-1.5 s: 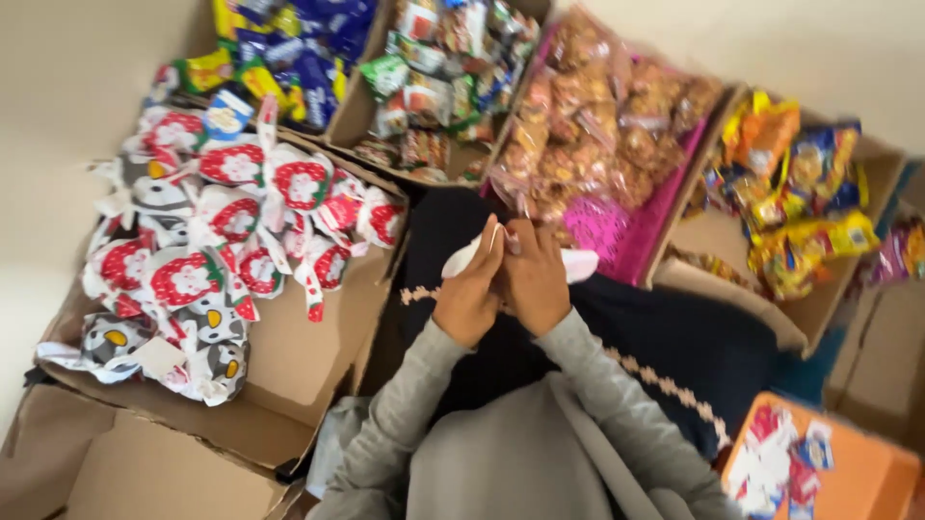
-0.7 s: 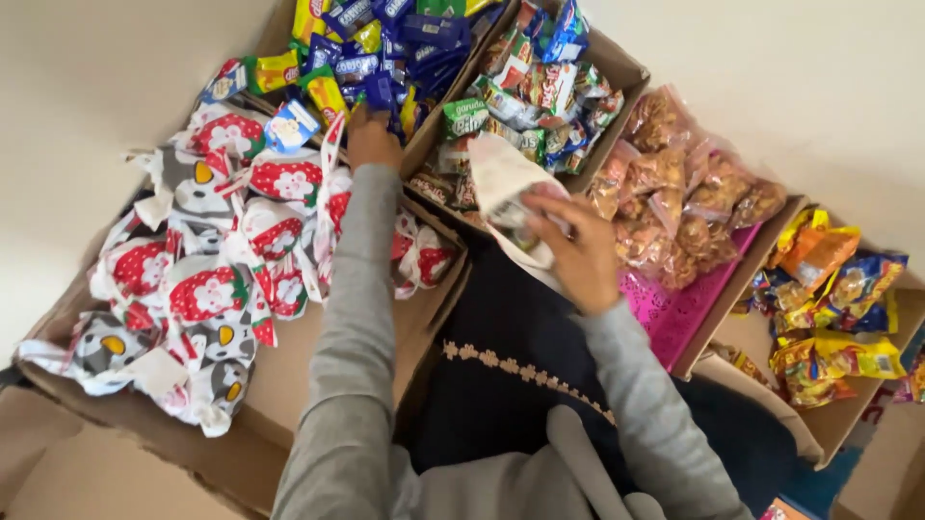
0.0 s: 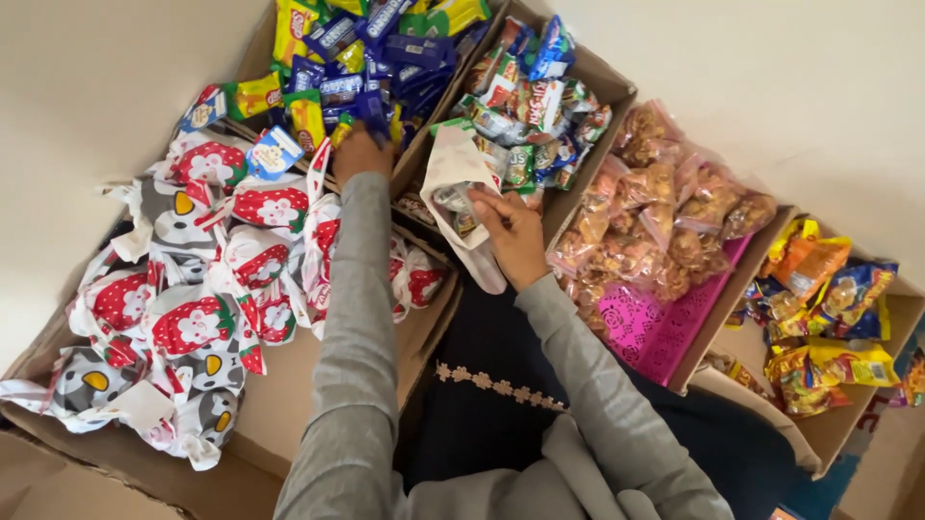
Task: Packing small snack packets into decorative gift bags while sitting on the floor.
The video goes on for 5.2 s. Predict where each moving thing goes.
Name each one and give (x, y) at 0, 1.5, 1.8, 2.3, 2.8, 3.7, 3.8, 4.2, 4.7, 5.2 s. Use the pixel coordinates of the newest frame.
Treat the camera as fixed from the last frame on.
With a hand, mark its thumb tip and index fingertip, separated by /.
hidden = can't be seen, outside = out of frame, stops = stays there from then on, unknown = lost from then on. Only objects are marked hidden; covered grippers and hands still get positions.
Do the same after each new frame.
white strawberry-print gift bag: (462, 199) (638, 439) (645, 444) (664, 468) (723, 519) outside outside outside outside outside
dark blue snack packet: (374, 116) (635, 450) (652, 457) (677, 471) hidden hidden hidden hidden hidden hidden
blue gift tag: outside outside outside outside outside outside outside outside outside (730, 515)
left hand: (386, 144)/(362, 125) (668, 480)/(674, 448) (651, 458)/(670, 415) (644, 445)/(667, 416) (693, 491)/(712, 485) outside outside outside outside outside
right hand: (476, 206)/(469, 191) (620, 444)/(628, 439) (640, 463)/(647, 438) (689, 496)/(721, 456) (749, 518)/(756, 516) outside outside outside outside outside

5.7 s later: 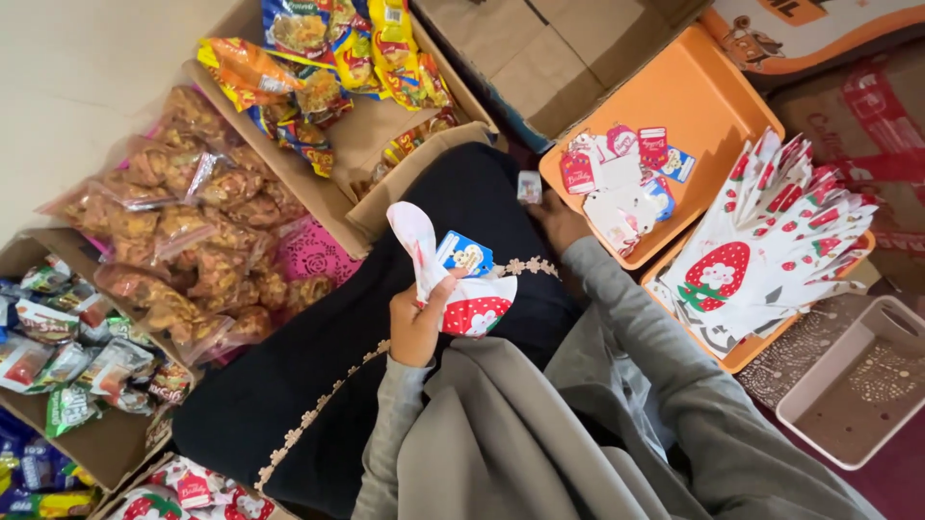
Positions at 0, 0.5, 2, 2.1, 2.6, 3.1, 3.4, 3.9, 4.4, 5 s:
white strawberry-print gift bag: (467, 303) (461, 304) (311, 390) (303, 385) (303, 404) (281, 404) (298, 386) (304, 391) (325, 379) (331, 371)
blue gift tag: (464, 256) (459, 254) hidden hidden (428, 331) (406, 332) (409, 332) (412, 333) hidden hidden
small white gift tag: (529, 186) (612, 166) hidden hidden hidden hidden hidden hidden hidden hidden
left hand: (451, 282)/(463, 276) (447, 286)/(458, 276) (294, 395)/(300, 383) (299, 390)/(300, 379) (325, 387)/(331, 395) (286, 392)/(305, 407) (315, 385)/(317, 385) (310, 385)/(310, 386) (325, 371)/(324, 359) (322, 361)/(323, 353)
right hand: (540, 221)/(524, 202) (623, 184)/(621, 173) (345, 346)/(344, 358) (331, 383)/(329, 396) (271, 394)/(276, 395) (283, 391)/(280, 389) (297, 380)/(293, 372) (313, 393)/(308, 393) (325, 392)/(326, 380) (339, 374)/(337, 365)

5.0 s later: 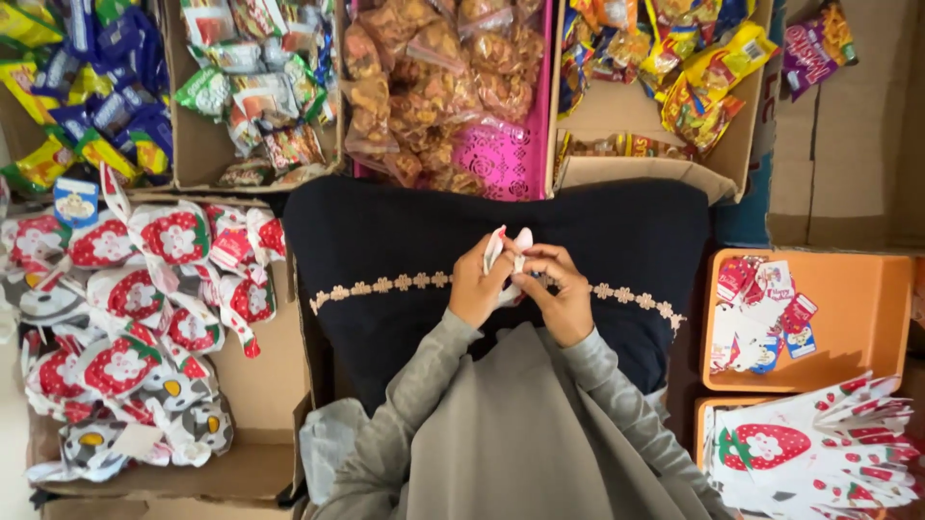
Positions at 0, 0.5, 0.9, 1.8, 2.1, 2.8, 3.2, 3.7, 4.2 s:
white strawberry-print gift bag: (509, 269) (497, 269) (505, 279) (503, 274) (514, 274) (506, 257) (262, 275) (151, 298) (169, 281)
left hand: (510, 255)/(516, 250) (505, 255)/(512, 249) (507, 259)/(517, 254) (485, 262)/(489, 268) (511, 277)/(501, 274) (492, 277)/(481, 251) (255, 317)/(209, 314) (150, 307)/(124, 313) (162, 323)/(118, 324)
right hand: (514, 278)/(518, 270) (493, 304)/(490, 296) (500, 284)/(498, 285) (512, 267)/(502, 268) (520, 268)/(517, 258) (609, 188)/(614, 180) (644, 164)/(648, 158) (632, 163)/(639, 157) (637, 179)/(643, 173)

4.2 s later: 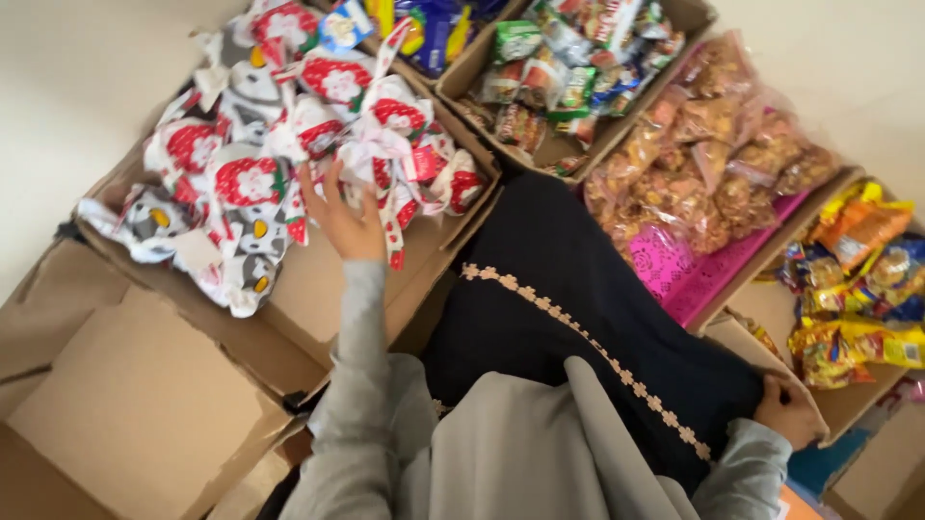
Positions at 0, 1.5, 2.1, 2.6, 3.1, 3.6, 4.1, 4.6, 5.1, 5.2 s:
white strawberry-print gift bag: hidden outside outside (819, 404) (766, 358) (673, 309) (663, 307) (728, 337) (663, 309) (663, 311)
left hand: (377, 187)/(353, 163) (610, 240)/(594, 217) (870, 487)/(876, 447) (743, 403)/(779, 390) (706, 345)/(713, 342) (645, 273)/(640, 267) (634, 252)/(626, 255) (623, 283)/(622, 263) (604, 295)/(614, 290) (597, 297)/(610, 289)
right hand: (771, 380)/(779, 379) outside outside (750, 429)/(780, 431) (750, 390)/(744, 390) (683, 358)/(684, 334) (681, 344)/(683, 332) (722, 362)/(723, 360) (682, 344)/(676, 332) (703, 345)/(698, 326)

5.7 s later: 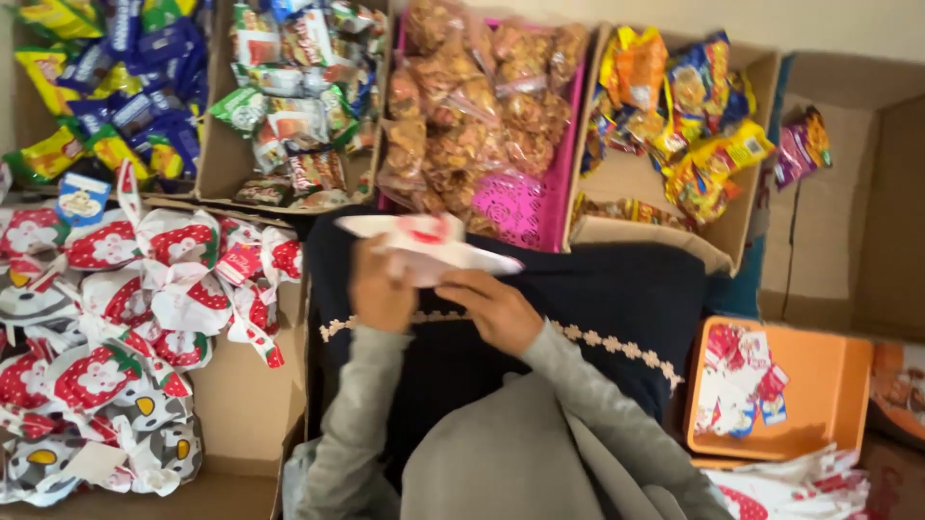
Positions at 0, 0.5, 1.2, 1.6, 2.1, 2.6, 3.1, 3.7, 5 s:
white strawberry-print gift bag: (428, 246) (311, 216) (379, 210) (416, 206) (457, 259) (511, 279) (507, 289) (491, 270) (244, 210)
clear bag of brown snacks: hidden hidden (482, 182) (541, 212) (468, 275) (514, 288) hidden hidden hidden
left hand: (403, 268)/(399, 244) (319, 235)/(277, 219) (359, 227)/(354, 226) (399, 219)/(397, 204) (456, 294)/(451, 258) (505, 326)/(513, 284) (494, 325)/(496, 280) (480, 314)/(481, 263) (283, 238)/(218, 225)
right hand: (468, 293)/(444, 289) (396, 186)/(379, 160) (470, 198)/(468, 191) (519, 242)/(536, 182) (477, 299)/(486, 289) (510, 302)/(519, 285) (489, 322)/(480, 312) (485, 304)/(475, 302) (347, 183)/(347, 170)

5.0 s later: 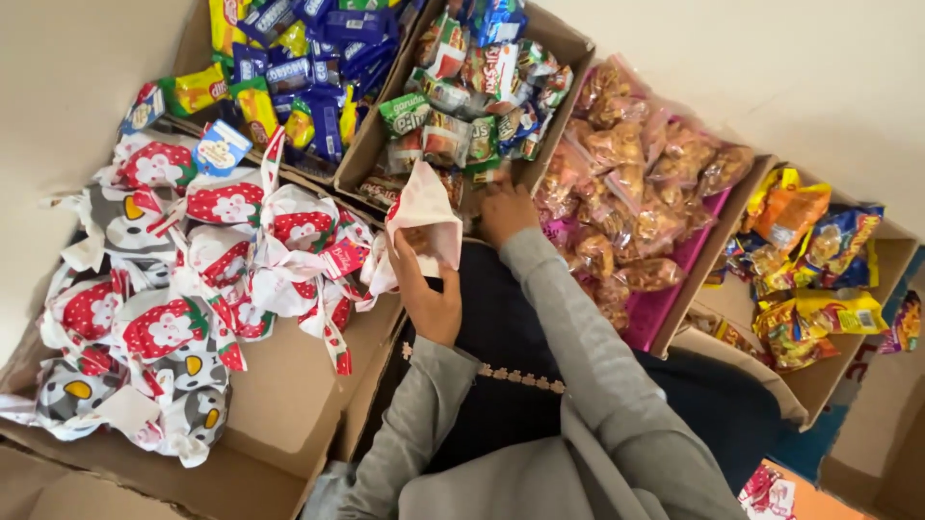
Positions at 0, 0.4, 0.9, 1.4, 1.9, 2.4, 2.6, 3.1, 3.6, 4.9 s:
white strawberry-print gift bag: (422, 224) (450, 224) (578, 380) (627, 400) (634, 413) (635, 400) (657, 410) (648, 400) (667, 416) outside
white, green and orange snack packet: (488, 173) (579, 275) (637, 405) (612, 409) (617, 416) hidden hidden hidden hidden hidden
left hand: (443, 263)/(395, 230) (456, 271)/(428, 227) (599, 421)/(608, 359) (595, 425)/(611, 376) (586, 397)/(599, 373) (643, 440)/(635, 353) (628, 415)/(643, 361) (617, 401)/(638, 353) (641, 401)/(663, 371) outside
right hand: (485, 216)/(487, 203) (567, 291)/(613, 256) (623, 425)/(662, 385) (609, 417)/(621, 408) (621, 424)/(627, 411) (606, 406)/(616, 386) (646, 417)/(654, 392) (693, 422)/(696, 409) (698, 438)/(699, 431) outside

